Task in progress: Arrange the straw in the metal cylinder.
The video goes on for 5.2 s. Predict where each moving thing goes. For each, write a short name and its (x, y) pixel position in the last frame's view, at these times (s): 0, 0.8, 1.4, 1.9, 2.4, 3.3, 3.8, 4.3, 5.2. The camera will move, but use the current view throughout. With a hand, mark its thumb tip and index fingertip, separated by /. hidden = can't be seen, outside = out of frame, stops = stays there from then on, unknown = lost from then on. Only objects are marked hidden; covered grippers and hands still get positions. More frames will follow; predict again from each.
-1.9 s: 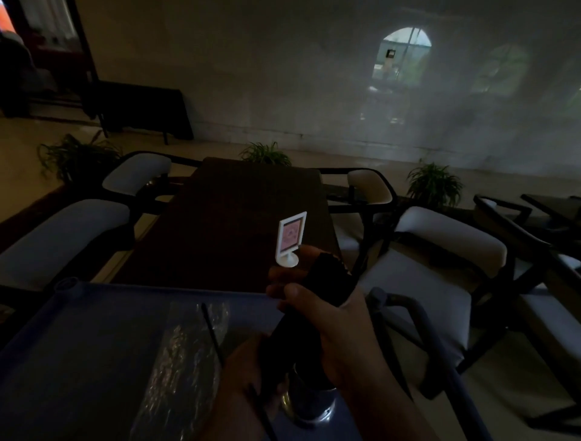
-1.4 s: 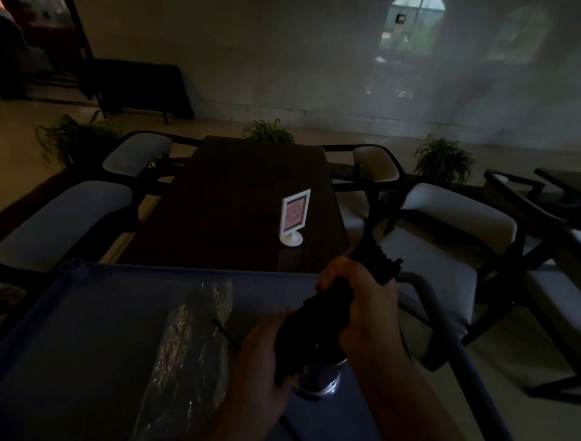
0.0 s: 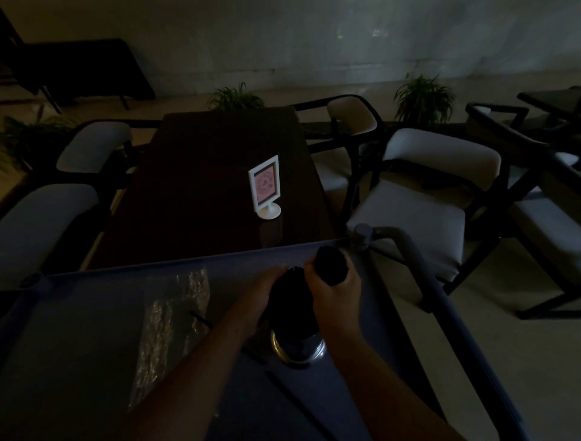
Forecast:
bundle of black straws: (304, 296) (299, 296) (296, 301) (298, 306) (295, 305) (302, 308) stops
single black straw: (227, 337) (227, 337) (227, 337) (227, 337) (227, 337) (227, 337) (222, 345) (228, 346) (319, 369)
single black straw: (300, 406) (300, 406) (300, 406) (300, 406) (300, 406) (300, 406) (300, 406) (274, 406) (349, 421)
left hand: (283, 267)/(298, 275) (279, 270)/(292, 279) (282, 262)/(294, 265) (274, 283)/(273, 261) (301, 332)/(285, 280) (252, 298)/(264, 296) (220, 403)/(230, 390) (238, 344)/(248, 345) (317, 373)/(330, 348)
right hand: (308, 268)/(316, 262) (296, 278)/(305, 247) (302, 288)/(326, 253) (330, 276)/(315, 267) (293, 341)/(307, 284) (319, 335)/(332, 303) unknown

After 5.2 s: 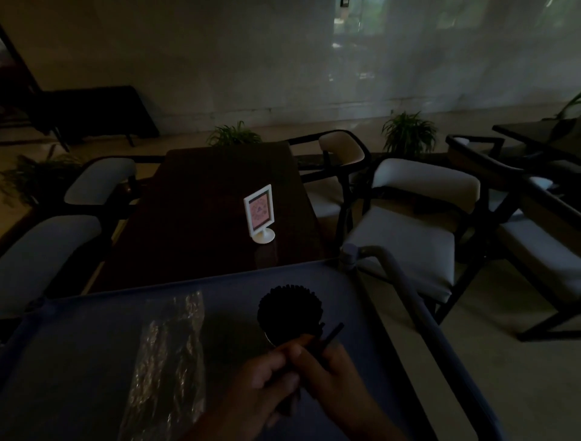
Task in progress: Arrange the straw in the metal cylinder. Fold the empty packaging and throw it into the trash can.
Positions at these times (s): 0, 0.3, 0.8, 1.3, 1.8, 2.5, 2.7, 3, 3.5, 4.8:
bundle of black straws: (290, 318) (290, 318) (290, 318) (290, 318) (290, 318) (292, 319) (294, 315) (286, 318) (289, 322) (310, 319)
single black straw: (300, 366) (299, 351) (310, 331) (301, 335) (345, 307) hidden hidden hidden hidden hidden
single black straw: (302, 367) (311, 342) (324, 317) (300, 310) (331, 300) hidden hidden hidden hidden hidden
left hand: (298, 370)/(311, 348) (279, 368)/(286, 355) (281, 366)/(292, 346) (272, 355)/(283, 340) (257, 289)/(267, 285) (280, 303)/(280, 294) (277, 295)/(278, 286) (296, 356)/(268, 295) (282, 328)/(273, 301) (129, 382)/(124, 388)
right hand: (292, 344)/(279, 357) (322, 308)/(306, 325) (316, 313)/(307, 324) (318, 317)/(313, 326) (350, 299)/(344, 306) (304, 322)/(323, 270) (298, 332)/(316, 289) (299, 305)/(302, 276) (299, 318)/(307, 286) (201, 360)/(202, 359)

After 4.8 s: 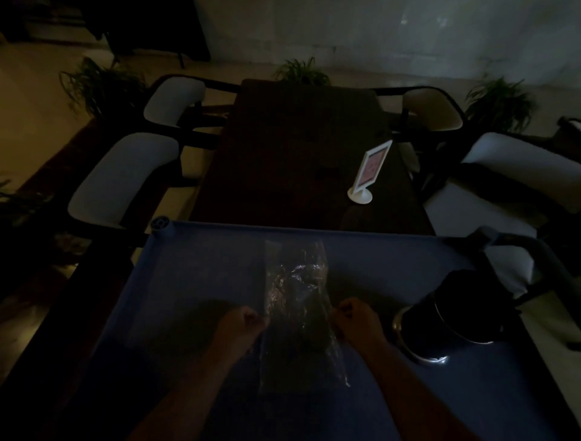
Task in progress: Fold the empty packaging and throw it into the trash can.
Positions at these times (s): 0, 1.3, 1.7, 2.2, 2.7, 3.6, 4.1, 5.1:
clear plastic packaging bag: (299, 314) (339, 249) (340, 249) (350, 267) (353, 257) (369, 293) (352, 272) (351, 276)
left hand: (267, 319)/(262, 323) (292, 241)/(290, 214) (293, 250)/(299, 224) (295, 225)/(308, 220) (311, 251)/(313, 237) (297, 252)/(314, 257) (315, 272)/(309, 253) (337, 260)/(339, 241)
right hand: (332, 313)/(335, 312) (394, 248)/(413, 200) (386, 264)/(383, 233) (396, 241)/(407, 239) (410, 235)/(391, 231) (432, 247)/(413, 250) (394, 259)/(397, 247) (369, 268)/(357, 268)

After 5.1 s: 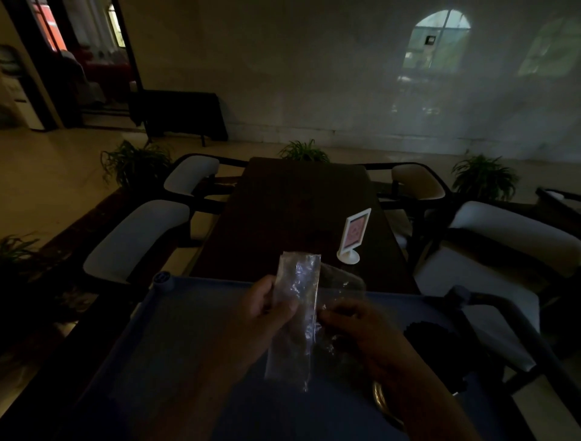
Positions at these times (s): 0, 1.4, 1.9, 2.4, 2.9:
clear plastic packaging bag: (307, 318) (304, 329) (300, 297) (144, 433) outside
left hand: (293, 303)/(297, 288) (262, 302)/(277, 317) (280, 318)/(277, 297) outside outside
right hand: (320, 311)/(311, 311) (351, 318)/(341, 319) (277, 331)/(274, 313) (172, 440)/(172, 433) outside

